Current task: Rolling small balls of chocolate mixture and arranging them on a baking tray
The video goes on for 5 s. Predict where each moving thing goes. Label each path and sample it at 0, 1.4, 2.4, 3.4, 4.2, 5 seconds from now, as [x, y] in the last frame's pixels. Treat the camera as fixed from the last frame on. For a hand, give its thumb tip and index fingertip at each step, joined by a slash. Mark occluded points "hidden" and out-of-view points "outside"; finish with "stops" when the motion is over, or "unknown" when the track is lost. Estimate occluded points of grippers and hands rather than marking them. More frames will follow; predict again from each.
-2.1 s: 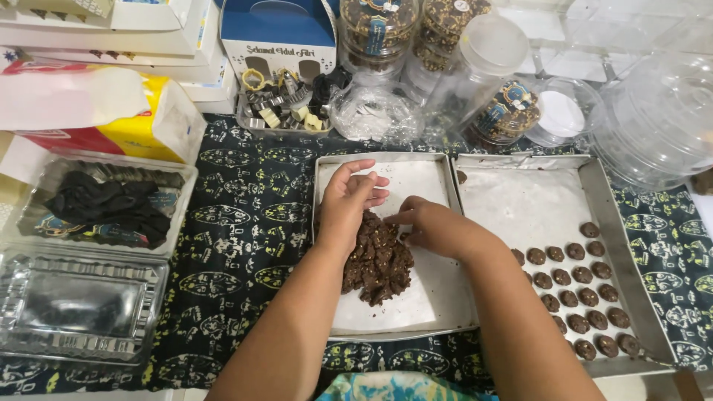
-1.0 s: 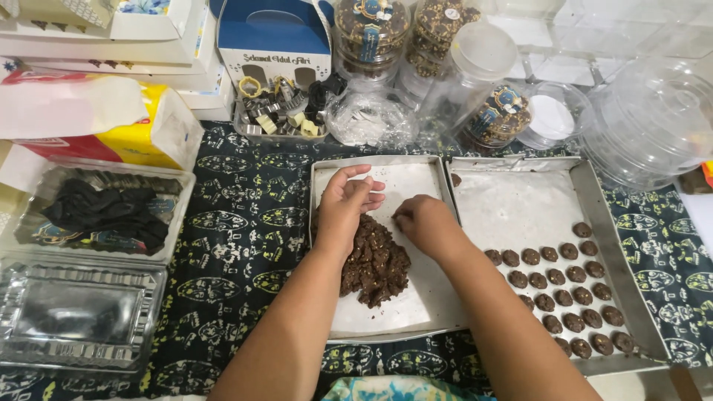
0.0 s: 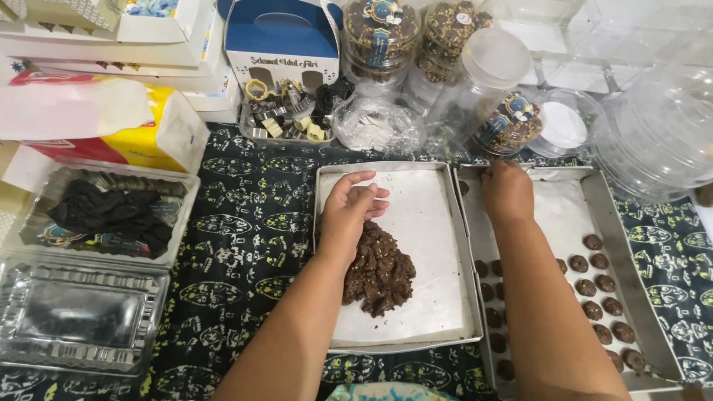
left hand: [373, 187]/[372, 175] [388, 186]/[390, 180] [392, 189]/[393, 183] [400, 203]/[401, 182] [395, 195]/[393, 180] [394, 191]/[392, 182]
right hand: [488, 176]/[492, 174] [394, 191]/[396, 184] [409, 188]/[405, 179] [403, 192]/[409, 175] [394, 198]/[403, 175] [398, 194]/[402, 182]

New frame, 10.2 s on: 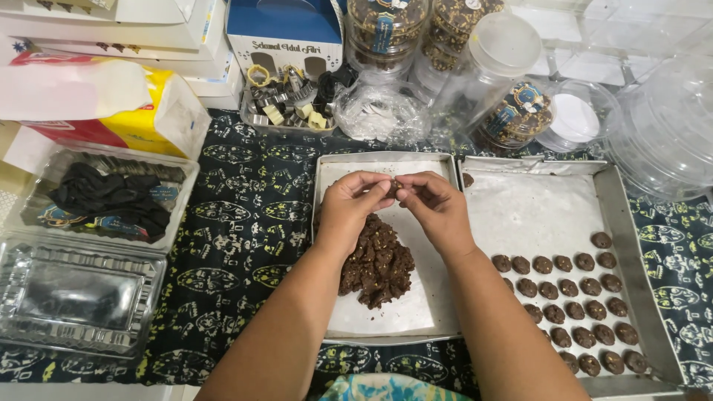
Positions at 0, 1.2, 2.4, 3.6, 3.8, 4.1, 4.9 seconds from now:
small chocolate dough ball: [394, 187] [398, 186] [394, 187] [473, 199] stops
left hand: [388, 183]/[390, 177] [391, 185]/[390, 176] [395, 189]/[386, 177] [381, 181]/[380, 167] [380, 180]/[379, 167] [376, 178]/[375, 164] [373, 177]/[371, 164]
right hand: [400, 192]/[401, 178] [402, 188]/[405, 171] [395, 196]/[401, 176] [479, 205]/[476, 193] [480, 197]/[481, 190] [426, 209]/[415, 199] [391, 236]/[385, 225]

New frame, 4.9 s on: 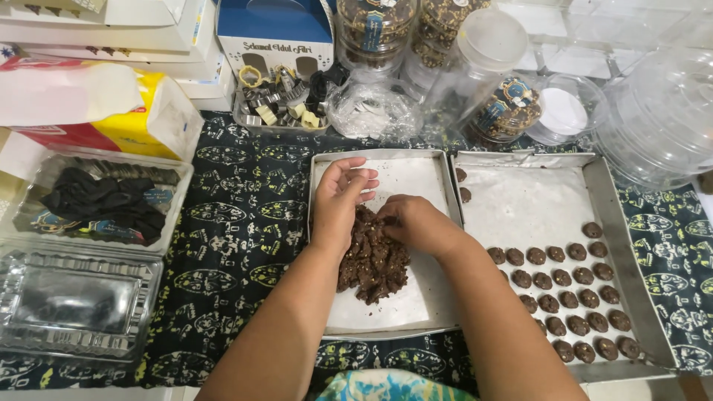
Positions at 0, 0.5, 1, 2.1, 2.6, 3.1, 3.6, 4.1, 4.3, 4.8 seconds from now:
small chocolate dough ball: [385, 223] [389, 201] [396, 189] [395, 190] [395, 187] [394, 187] [392, 187] [379, 181] [374, 181] [388, 186]
left hand: [365, 174]/[362, 162] [371, 178]/[369, 164] [386, 189]/[389, 178] [389, 188]/[388, 179] [385, 187]/[387, 177] [393, 193]/[390, 181] [395, 191]/[390, 180] [381, 179]/[383, 170] [382, 181]/[382, 172] [390, 189]/[391, 174]
right hand: [385, 232]/[379, 222] [388, 211]/[384, 191] [393, 195]/[400, 171] [396, 189]/[396, 179] [394, 203]/[396, 172] [395, 195]/[399, 180] [393, 194]/[396, 181] [398, 195]/[399, 194] [399, 193]/[403, 191] [392, 193]/[397, 180]

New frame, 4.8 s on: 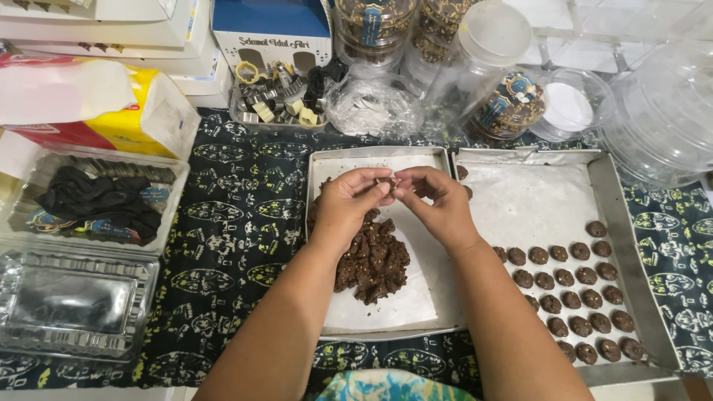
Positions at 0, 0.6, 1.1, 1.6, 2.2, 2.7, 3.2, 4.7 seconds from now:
left hand: [389, 186]/[390, 171] [383, 184]/[387, 170] [376, 180]/[382, 166] [385, 184]/[390, 169] [386, 186]/[384, 174] [390, 190]/[384, 177] [387, 185]/[382, 170] [390, 184]/[390, 179]

